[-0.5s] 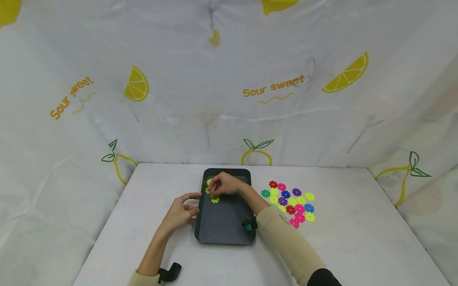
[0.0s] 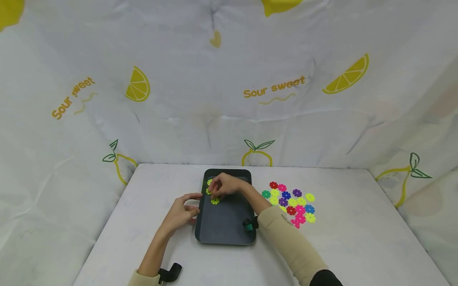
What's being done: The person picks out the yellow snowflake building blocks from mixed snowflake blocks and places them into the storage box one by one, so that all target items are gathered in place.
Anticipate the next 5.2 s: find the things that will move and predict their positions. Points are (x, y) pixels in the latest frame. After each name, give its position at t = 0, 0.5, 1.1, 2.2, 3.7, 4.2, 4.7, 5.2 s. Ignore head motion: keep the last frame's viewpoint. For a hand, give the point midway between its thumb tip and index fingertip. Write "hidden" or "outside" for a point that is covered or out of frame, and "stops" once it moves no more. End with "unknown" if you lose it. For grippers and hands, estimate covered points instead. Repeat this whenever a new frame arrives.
right hand: (216, 196) (214, 196) (217, 189) (263, 177) (280, 194) stops

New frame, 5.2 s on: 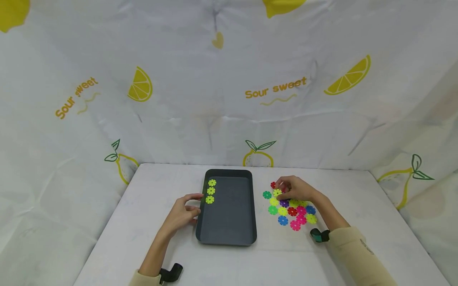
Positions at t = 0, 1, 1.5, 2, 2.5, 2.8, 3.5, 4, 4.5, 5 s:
yellow snowflake block: (277, 193) (254, 182) (234, 181) (216, 187) (210, 196) (209, 203) (207, 208) stops
right hand: (282, 194) (259, 184) (240, 183) (221, 189) (215, 199) (214, 205) (214, 207) (215, 206) (222, 198) (243, 189)

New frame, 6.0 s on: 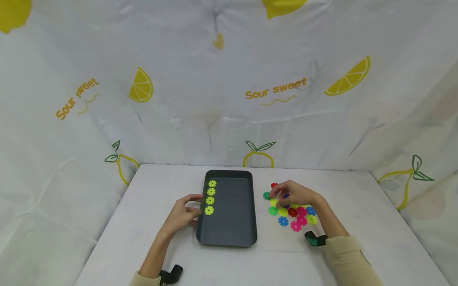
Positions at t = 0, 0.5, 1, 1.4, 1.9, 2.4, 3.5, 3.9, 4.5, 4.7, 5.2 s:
yellow snowflake block: (274, 203) (274, 203) (274, 203) (275, 202) (275, 202) (275, 203) (259, 191) (246, 191) (221, 195) (216, 196) (212, 206)
right hand: (279, 203) (280, 205) (280, 205) (280, 205) (280, 205) (280, 204) (265, 191) (251, 193) (226, 196) (221, 199) (216, 208)

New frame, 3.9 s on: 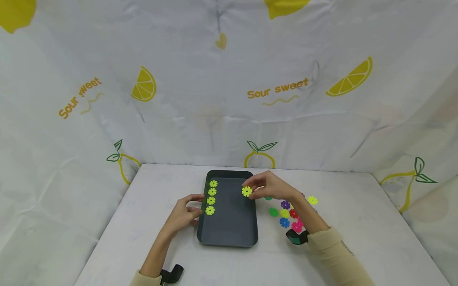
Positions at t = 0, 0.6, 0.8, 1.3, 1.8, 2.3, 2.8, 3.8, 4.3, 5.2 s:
yellow snowflake block: (247, 191) (222, 195) (217, 196) (213, 206) (211, 215) (208, 220) stops
right hand: (252, 193) (227, 196) (222, 199) (217, 208) (216, 216) (214, 217) (217, 214) (252, 192) (278, 191) (316, 199)

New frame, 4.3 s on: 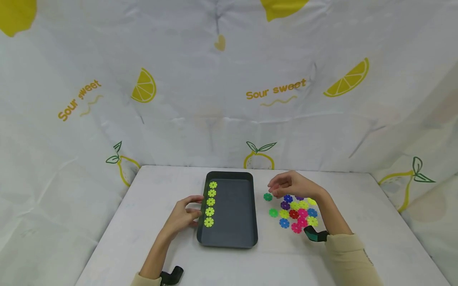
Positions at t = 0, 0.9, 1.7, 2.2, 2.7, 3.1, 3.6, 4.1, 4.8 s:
yellow snowflake block: (312, 201) (312, 201) (312, 201) (312, 200) (313, 200) (310, 194) (291, 185) (265, 181) (231, 179)
right hand: (277, 192) (315, 199) (317, 202) (317, 202) (317, 203) (314, 198) (298, 188) (270, 184) (236, 181)

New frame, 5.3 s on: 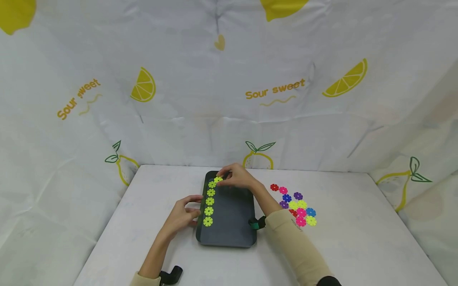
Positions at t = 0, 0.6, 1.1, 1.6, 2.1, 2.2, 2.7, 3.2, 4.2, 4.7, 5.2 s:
right hand: (222, 182) (224, 184) (225, 184) (226, 182) (233, 175) (236, 173) (256, 174) (280, 184) (306, 205) stops

